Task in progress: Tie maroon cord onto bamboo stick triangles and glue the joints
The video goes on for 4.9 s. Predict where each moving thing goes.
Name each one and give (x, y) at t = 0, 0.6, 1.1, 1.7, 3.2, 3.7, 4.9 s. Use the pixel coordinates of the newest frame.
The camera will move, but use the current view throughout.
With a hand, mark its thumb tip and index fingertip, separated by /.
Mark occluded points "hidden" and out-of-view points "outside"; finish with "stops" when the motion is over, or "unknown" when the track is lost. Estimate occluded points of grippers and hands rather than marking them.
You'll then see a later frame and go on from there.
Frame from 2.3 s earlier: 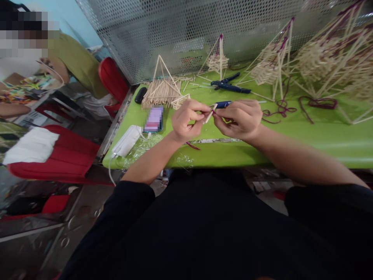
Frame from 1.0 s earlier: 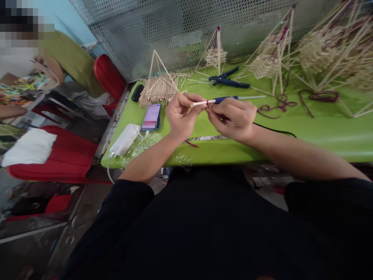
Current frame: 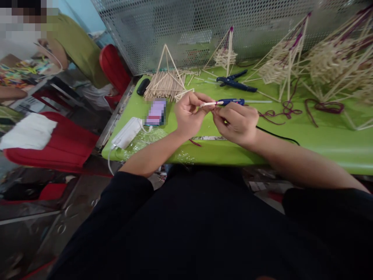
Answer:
small bamboo stick triangle: (209, 104) (208, 99) (214, 99) (219, 101) (219, 97) (222, 99) (208, 89)
short maroon cord: (216, 105) (208, 118) (219, 116) (217, 117) (218, 114) (215, 112) (205, 102)
blue hot glue gun: (232, 102) (232, 102) (232, 102) (232, 102) (232, 102) (232, 102) (250, 76)
left hand: (213, 106)/(200, 107) (212, 102)/(198, 104) (211, 110)/(210, 93) (213, 102)/(210, 101) (215, 100)/(216, 97) (216, 97)/(216, 99) (209, 95)/(209, 98)
right hand: (216, 113)/(216, 117) (224, 105)/(224, 95) (223, 99)/(222, 100) (223, 103)/(222, 103) (219, 101)/(218, 93) (213, 113)/(214, 86) (242, 94)/(246, 92)

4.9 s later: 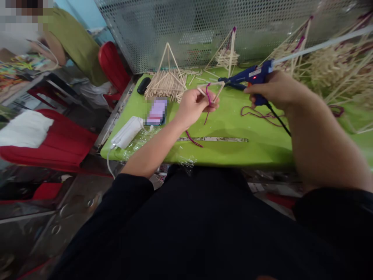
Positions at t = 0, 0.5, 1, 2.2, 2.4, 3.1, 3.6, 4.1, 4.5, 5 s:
small bamboo stick triangle: (212, 89) (216, 87) hidden (221, 88) (221, 88) (220, 88) (216, 89) (221, 90) stops
short maroon cord: (209, 103) (210, 101) hidden (217, 106) (218, 106) (217, 106) (216, 102) (211, 100) stops
blue hot glue gun: (254, 78) (293, 55) (261, 103) (260, 104) (260, 104) (258, 104) (256, 102) (268, 92) (267, 89) (280, 76)
right hand: (245, 95)/(249, 93) (255, 78)/(265, 75) (248, 115)/(238, 111) (242, 119)/(242, 120) (241, 122)/(242, 120) (240, 122)/(241, 121) (241, 116)/(240, 118) (256, 101)/(244, 106) (259, 95)/(248, 106) (284, 64)/(259, 88)

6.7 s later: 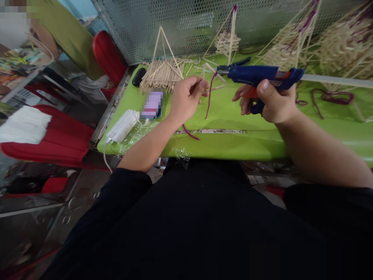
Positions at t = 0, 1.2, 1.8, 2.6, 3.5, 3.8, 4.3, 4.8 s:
small bamboo stick triangle: (214, 78) (213, 81) (211, 81) (214, 84) (214, 84) (214, 84) (213, 82) (221, 85)
short maroon cord: (210, 91) (208, 93) (203, 94) (205, 97) (206, 96) (206, 96) (205, 95) (214, 101)
blue hot glue gun: (261, 78) (262, 78) (264, 77) (266, 79) (266, 78) (265, 78) (262, 77) (264, 63)
left hand: (208, 78)/(207, 91) (209, 78)/(208, 91) (211, 78)/(210, 91) (212, 83)/(212, 95) (214, 82)/(213, 93) (213, 81)/(213, 94) (211, 78)/(211, 91) (213, 87)/(214, 90)
right hand: (257, 83)/(242, 95) (264, 79)/(242, 97) (269, 78)/(243, 100) (267, 80)/(253, 104) (265, 80)/(254, 103) (264, 80)/(254, 104) (261, 77)/(251, 101) (267, 51)/(260, 67)

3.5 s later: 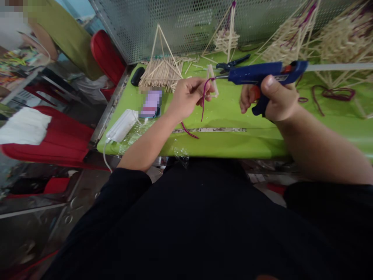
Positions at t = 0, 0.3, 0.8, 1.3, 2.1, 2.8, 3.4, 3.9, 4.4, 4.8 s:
small bamboo stick triangle: (212, 82) (212, 82) (211, 79) (219, 83) (215, 85) (220, 93) (220, 93) (224, 88) (227, 84) (227, 83)
short maroon cord: (204, 94) (204, 94) (204, 93) (212, 99) (207, 100) (207, 104) (206, 101) (227, 98) (219, 104) (223, 111)
blue hot glue gun: (264, 75) (264, 75) (261, 74) (262, 59) (251, 70) (254, 70) (254, 70) (259, 67) (264, 64) (264, 63)
left hand: (212, 80)/(211, 91) (212, 79)/(212, 92) (209, 75)/(209, 89) (211, 85)/(212, 88) (208, 82)/(206, 84) (211, 92)/(214, 87) (208, 91)/(211, 77) (216, 96)/(216, 96) (216, 113)/(218, 107) (215, 91)/(218, 85)
right hand: (263, 77)/(253, 101) (263, 77)/(253, 101) (259, 74)/(250, 98) (265, 48)/(259, 64) (252, 66)/(242, 86) (232, 83)/(240, 87) (226, 91)/(237, 87) (230, 88)/(242, 82) (234, 85)/(245, 80) (233, 84)/(245, 80)

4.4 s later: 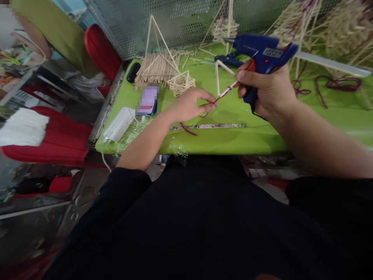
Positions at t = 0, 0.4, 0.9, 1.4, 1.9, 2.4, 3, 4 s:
small bamboo stick triangle: (225, 78) (225, 77) (220, 80) (216, 70) (203, 53) (215, 67) (220, 69) (218, 68)
short maroon cord: (217, 100) (221, 107) (220, 109) (218, 103) (199, 66) (206, 68) (207, 71) (205, 72)
blue hot glue gun: (263, 54) (264, 53) (266, 54) (270, 52) (249, 74) (249, 88) (249, 91) (248, 91)
left hand: (214, 109)/(217, 102) (212, 86)/(216, 79) (219, 94)/(211, 104) (214, 84)/(211, 97) (199, 73)/(198, 87) (200, 81)/(199, 82) (201, 84)/(202, 78) (201, 82)/(201, 81)
right hand: (232, 79)/(243, 73) (231, 78)/(244, 72) (227, 77)/(242, 73) (237, 67)/(246, 74) (226, 89)/(229, 87) (226, 102)/(234, 103) (225, 102)/(243, 104) (224, 102)/(244, 106)

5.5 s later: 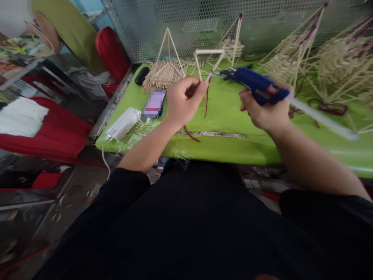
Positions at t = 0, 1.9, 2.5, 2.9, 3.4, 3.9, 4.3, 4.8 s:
small bamboo stick triangle: (207, 63) (218, 66) (223, 79) (225, 84) (224, 91) (224, 98) (223, 107) (226, 117)
short maroon cord: (207, 94) (223, 87) (224, 93) (227, 92) (232, 90) (232, 98) (229, 97) (222, 110)
blue hot glue gun: (260, 85) hidden (235, 96) (235, 96) (235, 96) (235, 96) (235, 96) hidden
left hand: (207, 86)/(207, 94) (212, 82)/(207, 98) (211, 92)/(204, 103) (213, 98)/(205, 107) (216, 103)/(207, 111) (217, 109)/(207, 117) (217, 115)/(211, 120) (217, 126)/(212, 128)
right hand: (239, 95)/(253, 92) (227, 96)/(221, 103) (230, 102)/(224, 107) (232, 91)/(227, 97) (234, 91)/(227, 96) (242, 77)/(239, 84) (239, 94)/(234, 84) (227, 103)/(220, 96)

